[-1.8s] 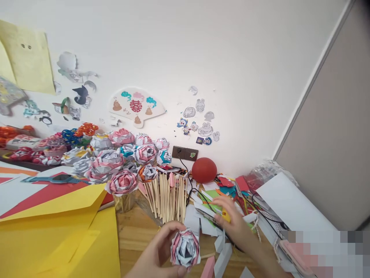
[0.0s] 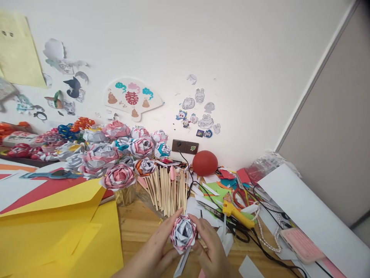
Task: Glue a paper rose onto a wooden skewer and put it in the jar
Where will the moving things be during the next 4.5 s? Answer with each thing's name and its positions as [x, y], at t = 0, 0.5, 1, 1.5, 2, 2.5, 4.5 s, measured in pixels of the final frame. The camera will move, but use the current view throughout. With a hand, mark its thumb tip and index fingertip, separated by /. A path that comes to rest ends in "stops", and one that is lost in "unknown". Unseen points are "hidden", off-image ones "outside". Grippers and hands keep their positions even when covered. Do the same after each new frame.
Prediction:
pink and white paper rose: [183, 233] [185, 236] [184, 237] [176, 225] [170, 223] [167, 209] [165, 208]
yellow hot glue gun: [237, 215] [237, 215] [237, 215] [232, 208] [231, 205] [239, 198] [240, 211]
left hand: [181, 247]/[180, 212] [180, 247]/[185, 218] [181, 246]/[185, 221] [179, 236]/[176, 213] [181, 232]/[173, 216] [165, 208]/[167, 206] [163, 204]/[167, 199]
right hand: [194, 244]/[187, 217] [192, 251]/[186, 221] [191, 252]/[184, 223] [235, 210]/[234, 199] [238, 213]/[236, 208] [240, 204]/[240, 197] [244, 217]/[232, 202]

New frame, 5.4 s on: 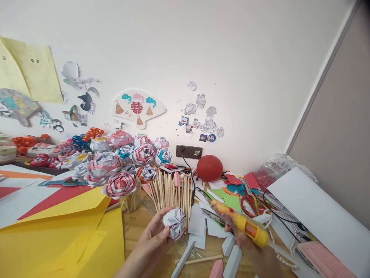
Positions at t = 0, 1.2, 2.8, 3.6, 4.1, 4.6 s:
pink and white paper rose: [174, 222] [178, 231] [178, 231] [161, 212] [154, 206] [154, 208]
yellow hot glue gun: hidden [214, 249] [213, 260] [236, 218] stops
left hand: [170, 227]/[171, 211] [175, 231]/[180, 218] [178, 229]/[179, 219] [156, 208]/[163, 202] [150, 204]/[154, 197] [149, 205]/[153, 197]

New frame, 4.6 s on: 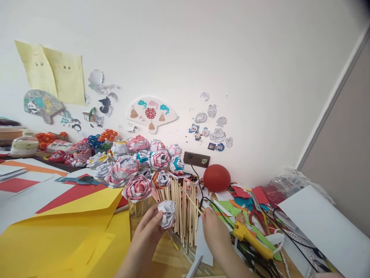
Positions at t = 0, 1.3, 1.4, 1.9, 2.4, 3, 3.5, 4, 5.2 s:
pink and white paper rose: [167, 214] [178, 222] [176, 222] [180, 229] [184, 233] [185, 235] [186, 238] [183, 245] [226, 194]
wooden skewer: [195, 206] [233, 229] [236, 219] [261, 250] [240, 250] [246, 267] [248, 273] [206, 255] hidden
left hand: [163, 211]/[166, 203] [173, 221]/[175, 213] [173, 219]/[175, 212] [178, 224]/[178, 216] [182, 235]/[183, 220] [186, 237]/[185, 224] [189, 244]/[188, 228] outside/[187, 212] [234, 207]/[218, 165]
right hand: [207, 216]/[203, 220] [265, 248]/[264, 243] [267, 248]/[266, 248] [264, 234]/[253, 238] [207, 245]/[199, 250] [210, 245]/[204, 258] [204, 247]/[203, 262] [201, 255]/[193, 266] unknown

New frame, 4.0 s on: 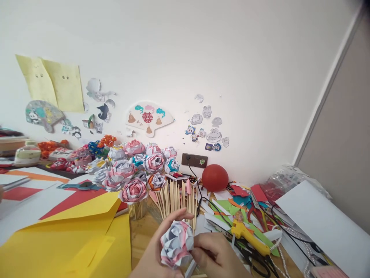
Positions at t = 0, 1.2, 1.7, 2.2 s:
pink and white paper rose: [176, 243] [212, 192] [209, 193] [206, 196]
wooden skewer: [199, 252] hidden hidden [222, 224]
left hand: outside/[181, 212] [215, 205]/[208, 166] [223, 200]/[206, 172] [222, 203]/[200, 171]

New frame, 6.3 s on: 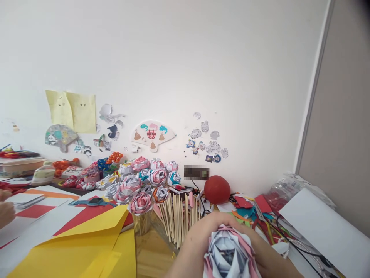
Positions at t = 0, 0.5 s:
pink and white paper rose: [230, 256] [221, 234]
left hand: [249, 266]/[243, 243] [249, 266]/[232, 219]

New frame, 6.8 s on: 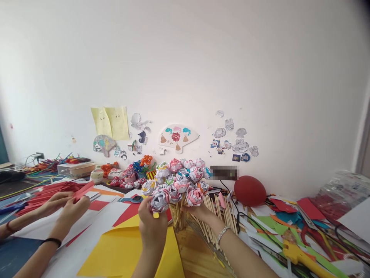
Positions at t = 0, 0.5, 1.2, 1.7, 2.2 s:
pink and white paper rose: [159, 201] [161, 187] [157, 190] [156, 178] [159, 185]
left hand: [161, 205]/[152, 198] [162, 195]/[155, 185] [159, 198]/[144, 187] [160, 185]/[151, 179] [162, 192]/[152, 178]

